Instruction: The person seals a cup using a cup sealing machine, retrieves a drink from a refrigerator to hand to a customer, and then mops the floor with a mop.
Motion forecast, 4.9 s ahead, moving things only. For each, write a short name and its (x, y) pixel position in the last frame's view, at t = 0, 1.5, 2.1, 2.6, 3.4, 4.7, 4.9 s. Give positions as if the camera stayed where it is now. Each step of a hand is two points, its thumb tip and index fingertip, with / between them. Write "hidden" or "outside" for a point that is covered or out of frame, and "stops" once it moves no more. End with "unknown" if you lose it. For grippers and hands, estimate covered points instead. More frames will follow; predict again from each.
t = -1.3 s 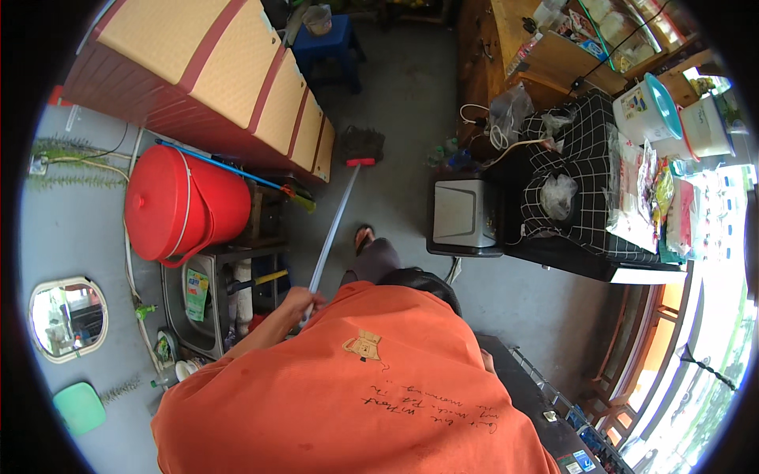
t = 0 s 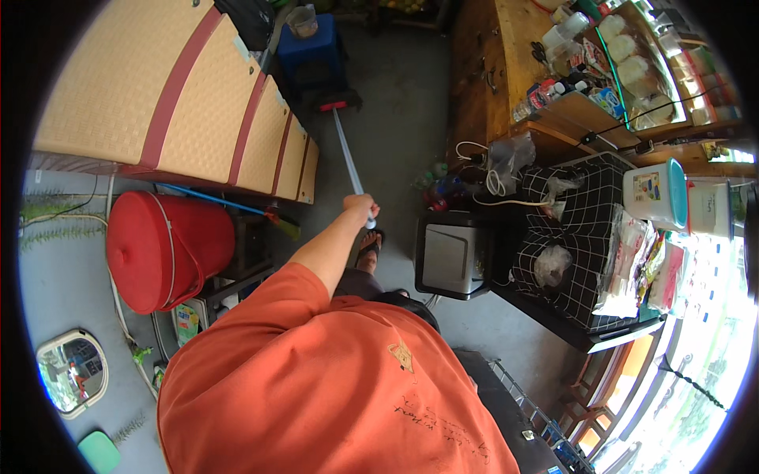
string mop with pale blue handle and pink clamp: (346, 152) (329, 209) (313, 341) (329, 233) (331, 292) (389, 368) (401, 380)
left hand: (369, 199)/(370, 199) (329, 274)/(324, 251) (296, 446)/(293, 446) (280, 300)/(281, 292) (251, 322)/(260, 296) (331, 424)/(325, 421) (370, 450)/(361, 439)
right hand: (461, 373)/(458, 372) (483, 357)/(478, 356) (479, 339)/(476, 337) (481, 355)/(478, 355) (499, 355)/(497, 354) (602, 332)/(599, 333) (601, 328)/(598, 327)

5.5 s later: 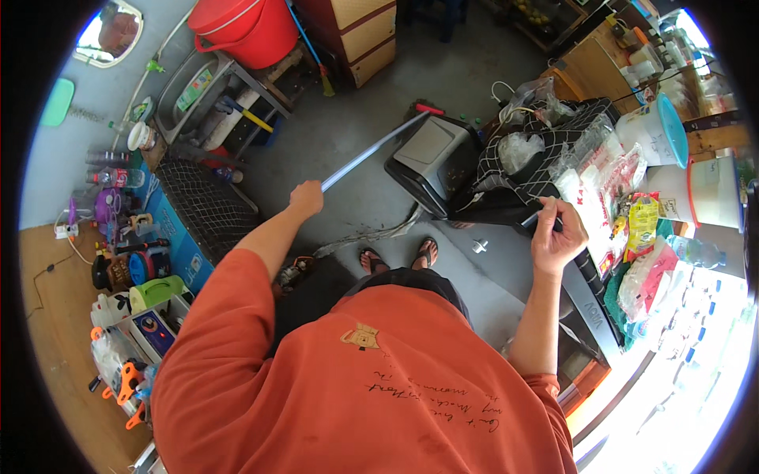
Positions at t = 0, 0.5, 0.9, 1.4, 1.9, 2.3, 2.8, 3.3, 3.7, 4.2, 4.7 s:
string mop with pale blue handle and pink clamp: (370, 150) (346, 222) (393, 292) (337, 196) (344, 220) (379, 280) (350, 191) (384, 277) (341, 192) (363, 253) (367, 172)
left hand: (314, 200)/(315, 193) (300, 297)/(299, 296) (409, 366)/(395, 357) (355, 254)/(347, 242) (358, 302)/(352, 286) (397, 378)/(382, 355) (366, 263)/(358, 244) (398, 368)/(385, 349) (354, 264)/(342, 242) (366, 381)/(355, 352) (337, 264)/(339, 241)
right hand: (553, 200)/(549, 203) (518, 199)/(520, 206) (508, 207)/(512, 214) (511, 209)/(515, 218) (507, 205)/(511, 210) (505, 202)/(510, 209) (505, 207)/(510, 212) (503, 202)/(508, 209) (499, 199)/(502, 202) (376, 294)/(369, 294) (374, 199)/(374, 196)

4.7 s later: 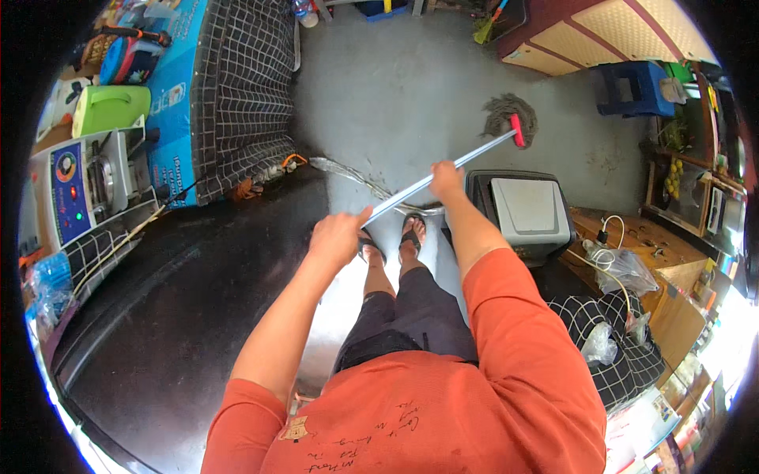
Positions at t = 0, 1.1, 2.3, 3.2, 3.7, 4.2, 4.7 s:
string mop with pale blue handle and pink clamp: (457, 164) (330, 210) (369, 123) (375, 143) (357, 164) (339, 117) (330, 142)
left hand: (341, 241)/(364, 214) (245, 376)/(244, 340) (345, 245)/(340, 227) (311, 283)/(311, 259) (311, 334)/(302, 310) (331, 256)/(320, 239) (328, 280)/(318, 262)
right hand: (428, 183)/(429, 178) (314, 255)/(307, 253) (373, 163)/(372, 158) (363, 190)/(359, 185) (341, 237)/(333, 231) (342, 173)/(338, 169) (339, 192)/(329, 189)

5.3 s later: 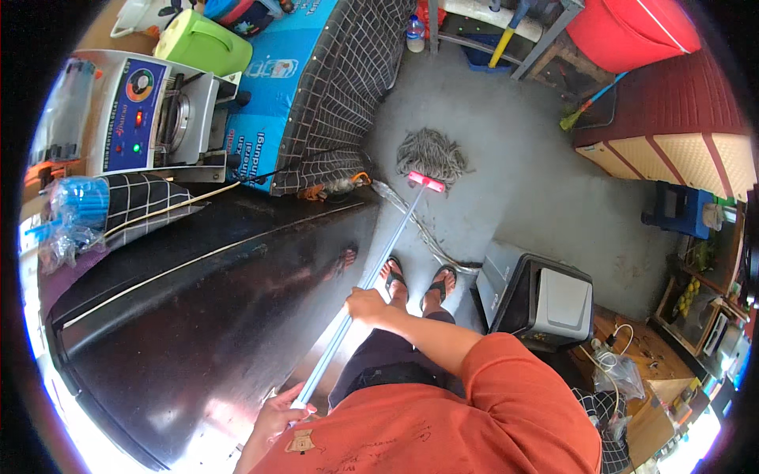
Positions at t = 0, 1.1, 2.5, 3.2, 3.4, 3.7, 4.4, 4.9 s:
string mop with pale blue handle and pink clamp: (387, 251) (441, 243) (431, 237) (392, 188) (378, 225) (396, 162) (413, 150) (382, 233)
left hand: (308, 410)/(302, 381) (366, 371)/(362, 342) (340, 357)/(342, 332) (369, 322)/(365, 303) (346, 376)/(346, 357) (383, 287)/(382, 273) (390, 263)/(391, 259) (322, 385)/(322, 370)
right hand: (356, 312)/(353, 311) (417, 287)/(414, 278) (397, 274)/(396, 269) (387, 236)/(382, 232) (369, 287)/(362, 280) (391, 202)/(390, 199) (403, 187)/(404, 185) (354, 297)/(350, 296)

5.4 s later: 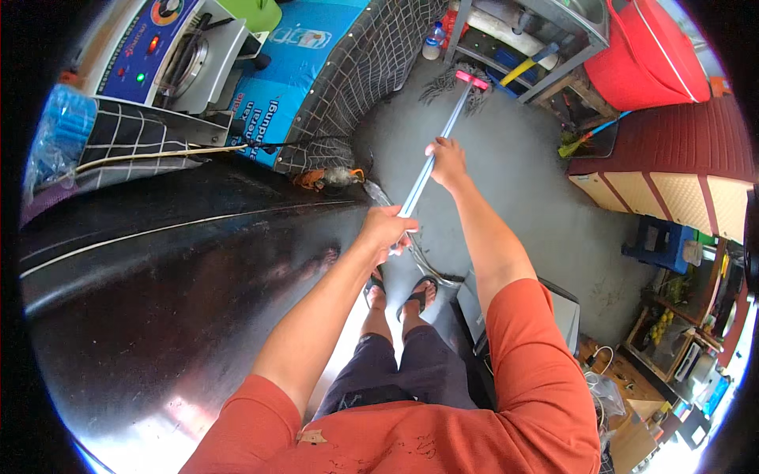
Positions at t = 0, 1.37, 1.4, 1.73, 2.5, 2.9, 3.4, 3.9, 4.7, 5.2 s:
string mop with pale blue handle and pink clamp: (446, 133) (453, 133) (456, 132) (475, 139) (432, 206) (475, 183) (342, 244) (352, 254) (424, 304) (419, 299)
left hand: (411, 228)/(411, 222) (417, 233)/(403, 207) (424, 225)/(410, 200) (444, 229)/(431, 207) (328, 319)/(335, 290) (414, 264)/(419, 246) (304, 385)/(301, 371) (319, 394)/(320, 382) (316, 428)/(326, 407) (308, 391)/(323, 391)
right hand: (424, 169)/(423, 159) (427, 179)/(434, 174) (434, 173)/(441, 168) (451, 175)/(457, 172) (380, 260)/(375, 245) (449, 221)/(449, 209) (325, 311)/(319, 306) (338, 317)/(333, 313) (385, 357)/(383, 342) (364, 344)/(367, 330)

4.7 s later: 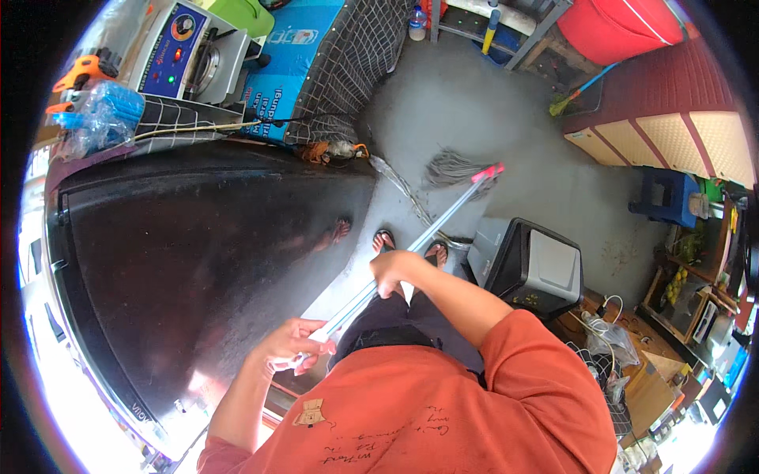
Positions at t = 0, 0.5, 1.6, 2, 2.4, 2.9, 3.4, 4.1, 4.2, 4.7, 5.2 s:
string mop with pale blue handle and pink clamp: (421, 241) (420, 242) (427, 244) (394, 272) (361, 248) (376, 246) (367, 208) (446, 223) (468, 217) (520, 200) (541, 203)
left hand: (324, 354)/(335, 337) (320, 326)/(335, 329) (345, 345)/(349, 321) (304, 373)/(307, 352) (271, 345)/(278, 320) (289, 351)/(298, 325) (256, 305)/(272, 280) (363, 302)/(373, 278) (388, 289)/(399, 267) (400, 216)/(415, 202) (458, 196)/(464, 188)
right hand: (391, 297)/(390, 285) (374, 290)/(376, 278) (391, 297)/(392, 289) (353, 324)/(354, 317) (329, 287)/(329, 280) (346, 287)/(345, 280) (322, 240)/(323, 232) (417, 257)/(413, 247) (438, 249)/(436, 240) (458, 206)/(463, 191) (471, 381)/(481, 380)

